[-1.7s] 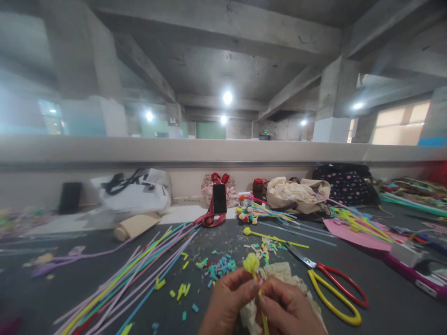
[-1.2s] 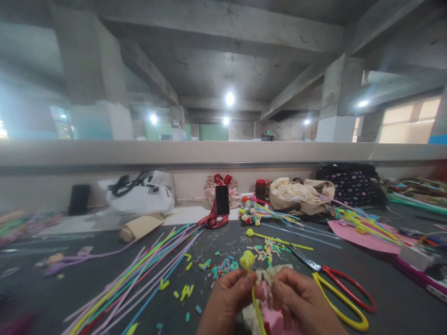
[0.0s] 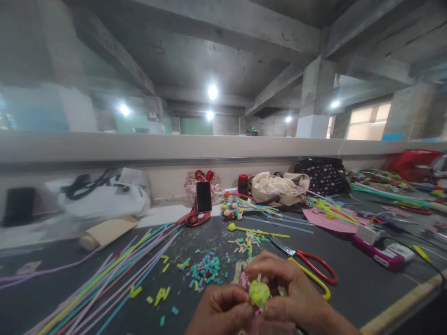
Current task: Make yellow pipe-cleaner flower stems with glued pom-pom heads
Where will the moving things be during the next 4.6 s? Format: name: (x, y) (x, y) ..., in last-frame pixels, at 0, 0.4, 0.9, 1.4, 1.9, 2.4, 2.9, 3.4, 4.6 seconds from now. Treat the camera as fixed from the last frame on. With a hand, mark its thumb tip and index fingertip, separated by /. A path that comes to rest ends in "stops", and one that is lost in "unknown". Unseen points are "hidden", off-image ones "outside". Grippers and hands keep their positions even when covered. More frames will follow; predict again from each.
yellow pipe-cleaner flower: (258, 294) (260, 297) (263, 295) (264, 300) (260, 294) (261, 296) (249, 279) (254, 280) (246, 273)
left hand: (257, 310)/(251, 330) (258, 311)/(254, 333) (259, 306)/outside (259, 311)/outside (253, 304)/(252, 331) unknown
right hand: (263, 320)/(247, 280) (263, 319)/(249, 289) (260, 323)/(248, 294) (264, 330)/(250, 298) (261, 328)/(248, 285) (259, 323)/(249, 293) (264, 296)/(252, 265) (257, 292)/(244, 273) (255, 289)/(245, 260)

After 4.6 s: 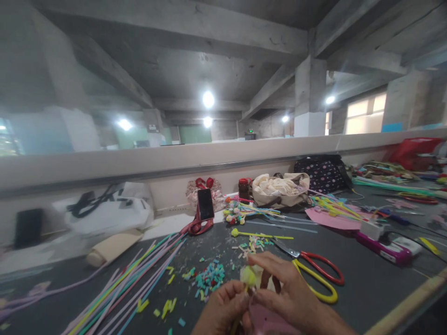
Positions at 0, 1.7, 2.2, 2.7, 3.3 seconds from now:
yellow pipe-cleaner flower: (248, 278) (202, 253) (187, 250) (191, 251) (190, 254)
yellow pipe-cleaner flower: (258, 235) (230, 231) (207, 240) (208, 245) (198, 250)
left hand: (247, 290)/(248, 307) (204, 249)/(209, 253) (188, 248)/(199, 249) (191, 250)/(203, 253) (187, 253)/(200, 250)
right hand: (257, 294)/(246, 265) (226, 230)/(232, 237) (203, 246)/(211, 256) (201, 248)/(211, 260) (190, 257)/(203, 263)

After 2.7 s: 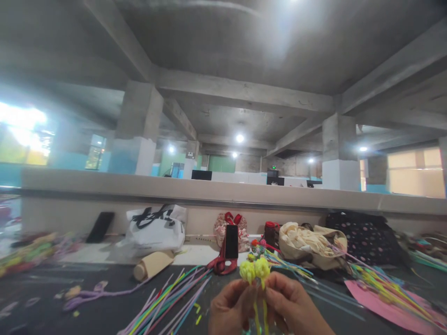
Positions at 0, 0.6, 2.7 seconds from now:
yellow pipe-cleaner flower: (251, 288) (242, 292) (264, 280)
yellow pipe-cleaner flower: (264, 287) (252, 290) (270, 279)
left hand: (257, 286)/(256, 294) (244, 290)/(247, 292) unknown
right hand: (263, 288)/(263, 304) (249, 294)/(253, 306) (270, 283)/(268, 283)

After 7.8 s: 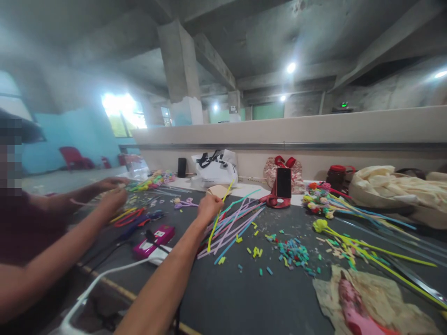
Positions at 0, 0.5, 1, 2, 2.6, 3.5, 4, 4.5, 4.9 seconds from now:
yellow pipe cleaner: (218, 215) (218, 201) (292, 238) (282, 234) outside (336, 324) (336, 323) (333, 322) (358, 307)
left hand: (222, 206)/(220, 202) (217, 186)/(216, 185) (285, 222)/(278, 217) (290, 238)/(283, 234) unknown

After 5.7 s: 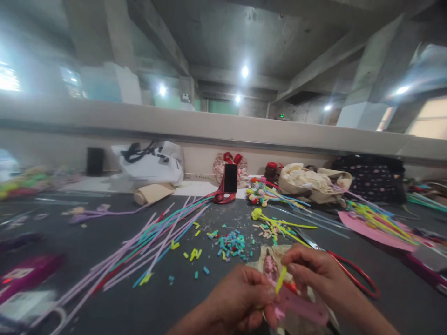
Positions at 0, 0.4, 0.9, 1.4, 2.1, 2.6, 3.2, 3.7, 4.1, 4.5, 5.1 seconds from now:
yellow pipe cleaner: (279, 282) (273, 308) (268, 307) (268, 310) (266, 313) (135, 278) (115, 285) (112, 289) (112, 288) (107, 294) (109, 293)
left hand: (278, 292)/(279, 309) (282, 296)/(282, 310) (282, 296)/(275, 298) (281, 299)/(274, 298) (276, 297)/(272, 296) (174, 221)/(169, 231) (149, 222)/(148, 233) stops
right hand: (290, 266)/(285, 270) (280, 277)/(275, 276) (282, 272)/(274, 275) (277, 281)/(278, 288) (281, 284)/(282, 299) (222, 231)/(221, 236) (193, 237)/(193, 239) (171, 243)/(176, 242) (186, 239)/(183, 245) (184, 252)/(182, 256) (152, 281)/(149, 284)

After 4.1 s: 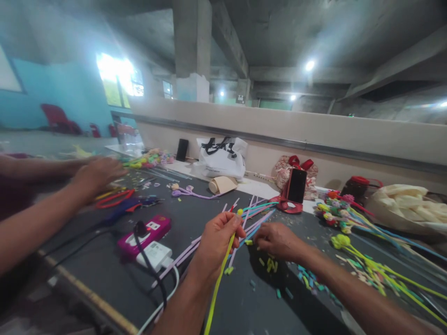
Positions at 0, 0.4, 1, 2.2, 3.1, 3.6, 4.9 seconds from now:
yellow pipe cleaner: (221, 273) (219, 277) (220, 277) (228, 268) (234, 263) stops
left hand: (244, 217)/(240, 227) (242, 215)/(239, 225) (245, 217)/(240, 227) (243, 232)/(242, 238) (251, 234)/(251, 240) stops
right hand: (261, 242)/(257, 246) (261, 255)/(257, 258) (235, 273)/(231, 274) (296, 250)/(298, 253) (287, 249)/(288, 249) (291, 242)/(291, 242) (295, 261)/(290, 262)

